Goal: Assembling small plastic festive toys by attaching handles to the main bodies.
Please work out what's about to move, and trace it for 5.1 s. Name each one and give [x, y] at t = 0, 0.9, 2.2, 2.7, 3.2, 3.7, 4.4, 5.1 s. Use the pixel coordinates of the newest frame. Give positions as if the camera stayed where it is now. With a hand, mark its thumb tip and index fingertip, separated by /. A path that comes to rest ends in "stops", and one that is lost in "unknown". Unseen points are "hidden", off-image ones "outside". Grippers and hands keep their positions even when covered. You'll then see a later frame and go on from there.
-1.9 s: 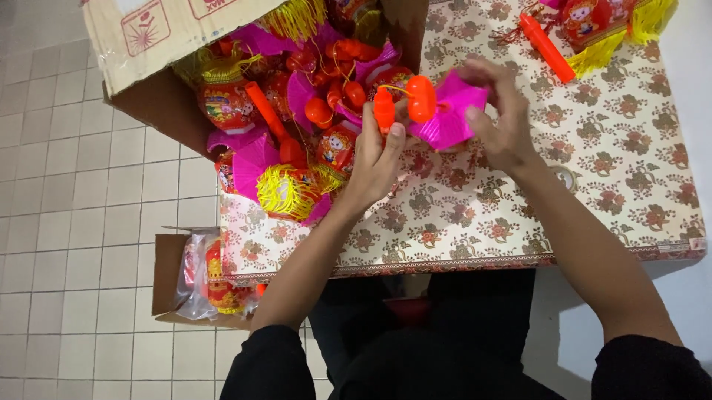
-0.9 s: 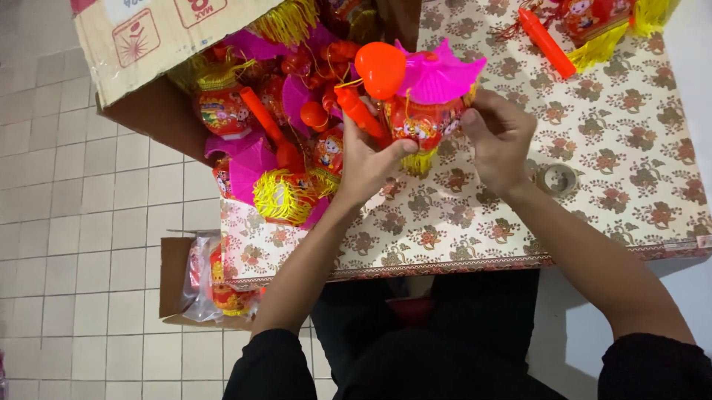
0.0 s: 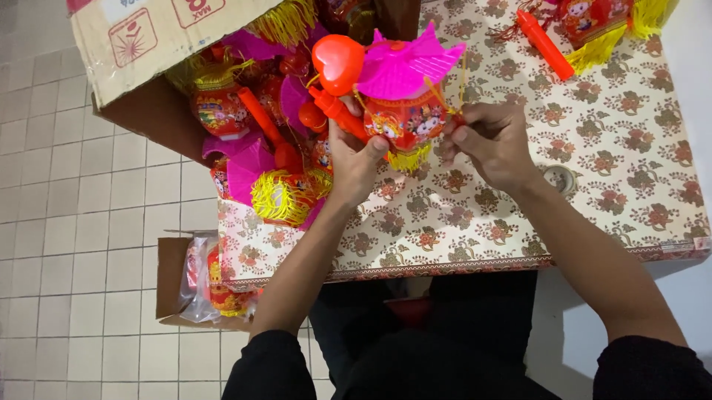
red toy lantern with pink roof and orange handle: [404, 96] [414, 97] [420, 105] [423, 112] [395, 100] [379, 120] [362, 145] [363, 153]
left hand: [381, 139]/[358, 110] [402, 148]/[362, 127] [410, 168]/[365, 106] [412, 147]/[384, 102] [381, 138]/[340, 101] [347, 139]/[333, 103] [333, 150]/[350, 130] [326, 175]/[333, 150]
right hand: [453, 131]/[455, 139] [459, 127]/[458, 126] [442, 164]/[438, 136] [433, 152]/[436, 147] [433, 154]/[434, 150] [447, 170]/[454, 161] [440, 166]/[440, 168] [443, 149]/[442, 156]

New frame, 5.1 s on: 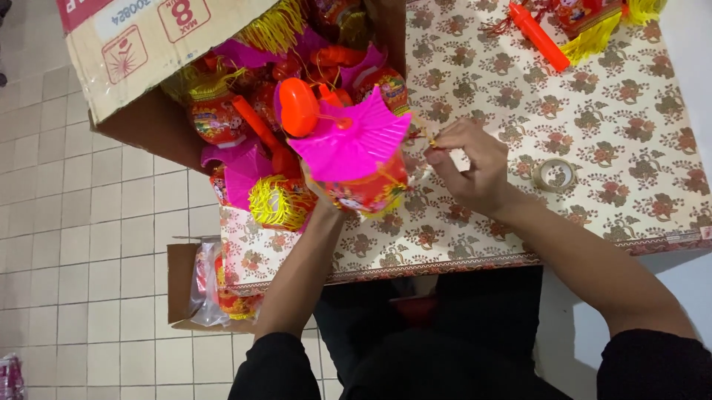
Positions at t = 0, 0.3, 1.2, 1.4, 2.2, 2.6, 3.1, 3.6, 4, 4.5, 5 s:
red toy lantern with pink roof and orange handle: [356, 158] [334, 170] [366, 201] [373, 207] [431, 132] [442, 114] [465, 110] [432, 119] [395, 103] [367, 92] [394, 104]
left hand: [320, 182]/[326, 156] [324, 200]/[326, 172] [348, 214]/[339, 172] [377, 172]/[362, 121] [405, 169]/[367, 110] [379, 145]/[369, 133] [404, 147]/[389, 132] [417, 166]/[377, 122] [384, 151]/[346, 109] [348, 145]/[324, 104] [382, 164]/[345, 120]
right hand: [432, 151]/[432, 158] [443, 178]/[439, 190] [413, 186]/[411, 167] [418, 176]/[420, 176] [434, 189]/[444, 133] [467, 140]/[438, 107] [520, 133]/[469, 98] [446, 163]/[432, 115] [410, 158]/[426, 123] [400, 175]/[401, 171] [404, 168]/[397, 152]

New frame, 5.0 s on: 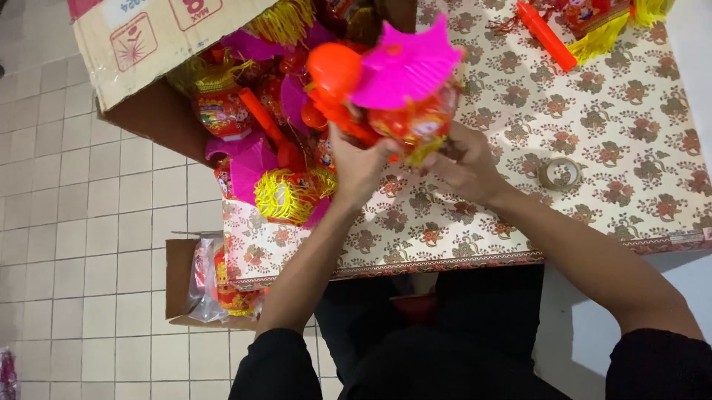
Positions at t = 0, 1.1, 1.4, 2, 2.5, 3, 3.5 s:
red toy lantern with pink roof and orange handle: [409, 93] [392, 90] [422, 103] [416, 101] [415, 91] [545, 59] [690, 46]
left hand: [397, 153]/[359, 108] [391, 144]/[344, 107] [414, 155]/[371, 107] [396, 155]/[372, 98] [401, 142]/[372, 96] [486, 91]/[488, 91] [641, 73]/[624, 74]
right hand: [417, 158]/[410, 142] [399, 166]/[412, 170] [410, 173]/[406, 165] [413, 164]/[419, 170] [452, 154]/[469, 74] [539, 101]/[601, 44] [666, 71]/outside

